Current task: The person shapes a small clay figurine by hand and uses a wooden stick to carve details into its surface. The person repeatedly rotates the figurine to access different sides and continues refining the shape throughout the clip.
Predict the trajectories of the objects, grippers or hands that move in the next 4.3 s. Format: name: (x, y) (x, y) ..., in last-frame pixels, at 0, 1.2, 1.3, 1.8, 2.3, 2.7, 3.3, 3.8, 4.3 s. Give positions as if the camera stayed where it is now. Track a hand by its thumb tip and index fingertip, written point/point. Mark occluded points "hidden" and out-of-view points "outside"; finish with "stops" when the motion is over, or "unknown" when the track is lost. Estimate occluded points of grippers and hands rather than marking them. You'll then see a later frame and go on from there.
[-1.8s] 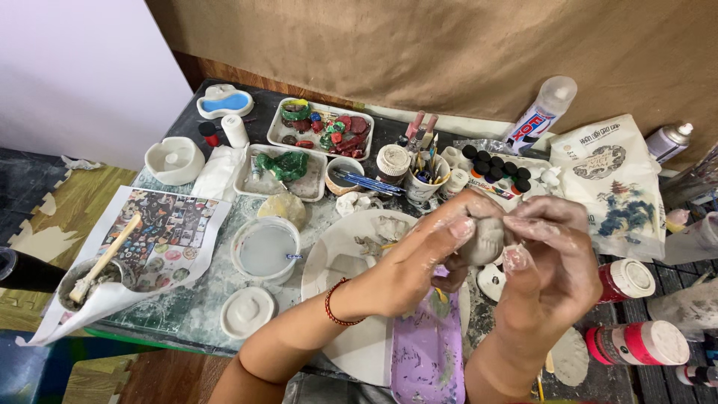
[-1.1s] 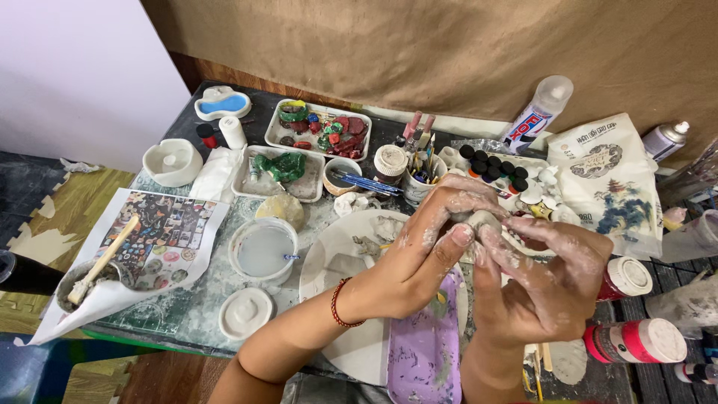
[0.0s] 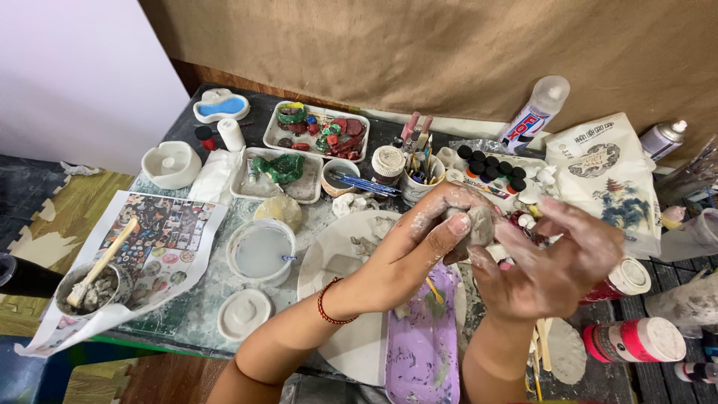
small gray clay figurine: (476, 227) (454, 250) (457, 254) (454, 250) (469, 236) (475, 268) (474, 278) stops
yellow sculpting stick: (434, 291) (434, 291) (434, 291) (434, 291) (420, 274) (630, 293) (583, 318) (561, 317) (570, 316)
left hand: (460, 221)/(479, 225) (468, 239)/(484, 239) (468, 243)/(485, 241) (468, 243)/(483, 246) (465, 254)/(480, 230) (465, 269)/(486, 267) (466, 279)/(494, 270) (462, 277)/(488, 268) (457, 273)/(478, 263)
right hand: (476, 251)/(503, 237) (477, 249)/(495, 230) (486, 242)/(495, 234) (511, 220)/(495, 218) (430, 292)/(440, 276) (625, 291)/(635, 276) (609, 304)/(603, 291) (552, 300)/(592, 298) (562, 296)/(590, 287)

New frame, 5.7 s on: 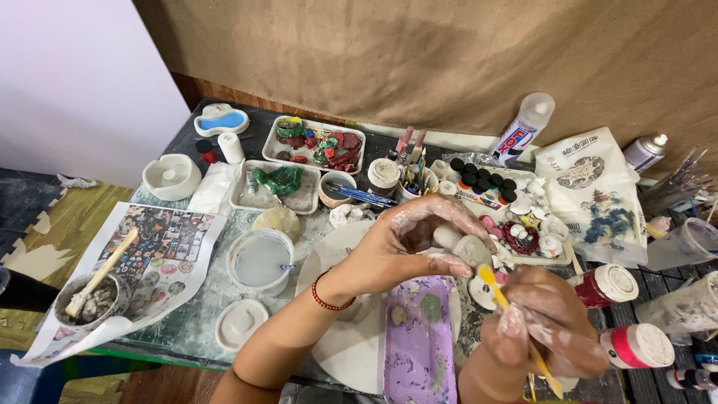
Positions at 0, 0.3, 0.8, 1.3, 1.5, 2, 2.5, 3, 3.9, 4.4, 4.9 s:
small gray clay figurine: (462, 247) (460, 249) (459, 252) (461, 255) (457, 251) (451, 237) (447, 234) (456, 241) (463, 252) (477, 263) (475, 264)
yellow sculpting stick: (519, 329) (525, 329) (523, 313) (530, 315) (543, 314) (458, 309) (452, 312) (515, 308) (545, 305) (580, 269) (554, 268)
left hand: (464, 276)/(467, 239) (463, 277)/(462, 241) (462, 281)/(457, 246) (462, 280)/(458, 250) (463, 276)/(452, 246) (456, 257)/(437, 235) (454, 248)/(430, 231) (457, 256)/(453, 233) (467, 269)/(475, 243) (470, 278)/(484, 210) (467, 270)/(486, 208)
right hand: (512, 307)/(558, 323) (515, 302)/(549, 304) (508, 297)/(563, 298) (514, 303)/(547, 297) (527, 297)/(575, 295) (453, 297)/(468, 303) (443, 299)/(471, 314) (509, 311)/(533, 294) (535, 286)/(568, 283) (534, 302)/(571, 265) (460, 308)/(534, 267)

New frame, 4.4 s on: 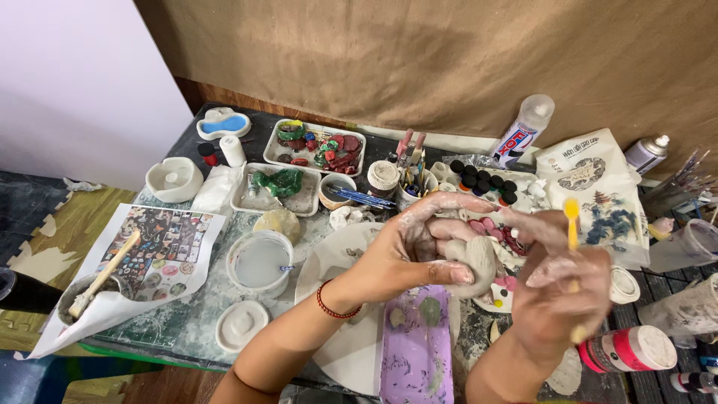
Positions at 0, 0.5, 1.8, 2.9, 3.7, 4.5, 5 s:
small gray clay figurine: (473, 264) (472, 265) (465, 224) (474, 243) (480, 247) (492, 256) (468, 251)
yellow sculpting stick: (574, 269) (549, 269) (527, 228) (541, 250) (553, 273) (565, 281) (577, 258)
left hand: (467, 278)/(480, 211) (465, 270)/(483, 209) (444, 246)/(450, 223) (439, 253)/(453, 226) (460, 264)/(460, 239) (457, 266)/(470, 233) (460, 264)/(478, 225)
right hand: (530, 302)/(567, 265) (457, 309)/(530, 267) (493, 223)/(514, 223) (511, 247)/(531, 255) (508, 258)/(542, 266) (525, 268)/(555, 267) (583, 290)/(571, 251)

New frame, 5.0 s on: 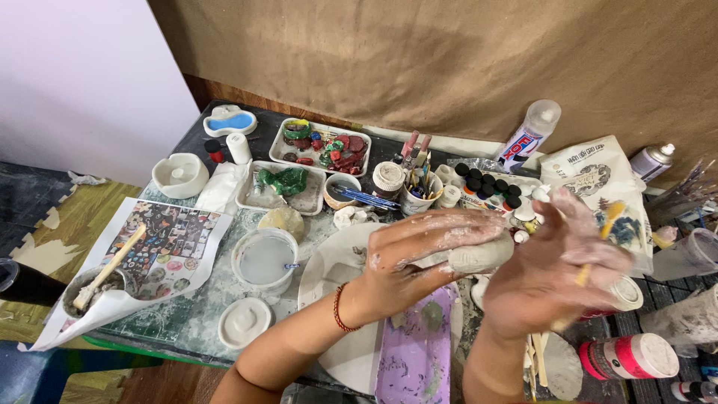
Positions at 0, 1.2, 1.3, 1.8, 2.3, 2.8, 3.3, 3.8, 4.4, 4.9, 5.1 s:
yellow sculpting stick: (588, 264) (553, 296) (566, 292) (559, 291) (588, 294) (579, 292) (583, 297) (568, 297) (549, 306) (592, 279) (559, 285)
left hand: (469, 267)/(488, 228) (455, 258)/(485, 219) (463, 258)/(488, 219) (462, 262)/(490, 221) (462, 264)/(497, 225) (473, 266)/(509, 243) (470, 268)/(510, 247) (471, 262)/(505, 233) (471, 262)/(501, 226) (468, 265)/(493, 224) (467, 262)/(500, 230)
right hand: (594, 296)/(582, 257) (533, 293)/(572, 288) (547, 284)/(583, 282) (547, 284)/(582, 284) (578, 281)/(601, 284) (566, 276)/(592, 284) (573, 276)/(603, 283) (551, 289)/(588, 285) (529, 295)/(574, 290) (582, 262)/(613, 267) (544, 277)/(577, 272)

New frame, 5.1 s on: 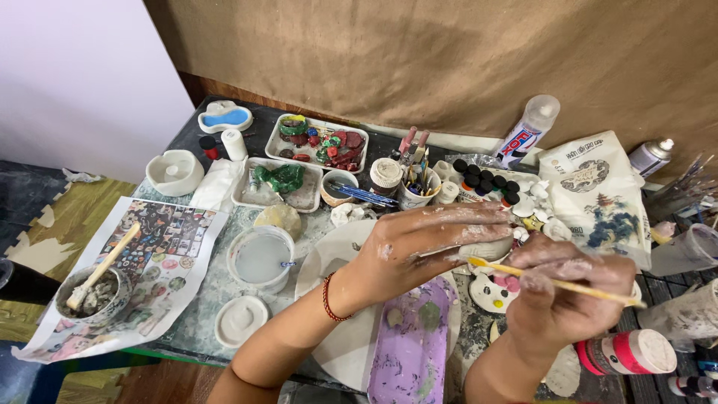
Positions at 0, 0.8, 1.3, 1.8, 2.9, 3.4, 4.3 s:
small gray clay figurine: (482, 249) (481, 255) (479, 248) (477, 229) (475, 259) (478, 262) (474, 232)
yellow sculpting stick: (556, 283) (598, 273) (633, 284) (545, 245) (547, 256) (550, 257) (556, 256)
left hand: (465, 260)/(498, 228) (467, 261)/(502, 232) (472, 267)/(489, 233) (484, 255)/(480, 223) (442, 312)/(463, 267) (436, 310)/(460, 269) (463, 262)/(480, 217)
right hand: (542, 275)/(575, 270) (610, 253)/(613, 261) (636, 283)/(639, 263) (503, 236)/(537, 247) (504, 265)/(535, 258) (507, 262)/(538, 251) (530, 242)/(549, 246)

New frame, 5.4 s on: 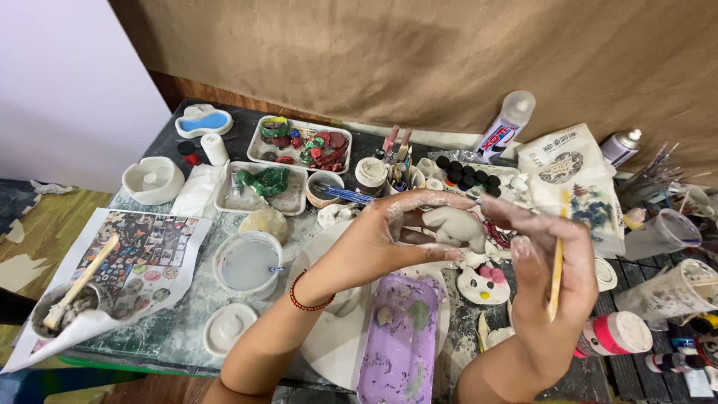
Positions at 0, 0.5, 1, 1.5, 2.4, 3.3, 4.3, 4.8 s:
small gray clay figurine: (454, 224) (428, 216) (427, 239) (435, 227) (446, 253) (449, 244) (439, 226) (424, 230)
yellow sculpting stick: (558, 256) (528, 278) (411, 341) (408, 351) stops
left hand: (451, 257)/(467, 205) (429, 241)/(450, 192) (419, 256)/(438, 231) (445, 248)/(460, 213) (440, 277)/(464, 243) (450, 267)/(475, 233) (434, 250)/(456, 216) (415, 244)/(441, 213)
right hand: (520, 240)/(526, 228) (505, 257)/(492, 242) (423, 353)/(412, 332) (401, 324)/(402, 313) (417, 317)/(422, 306) (405, 336)/(401, 317) (468, 282)/(474, 263) (504, 264)/(518, 250)

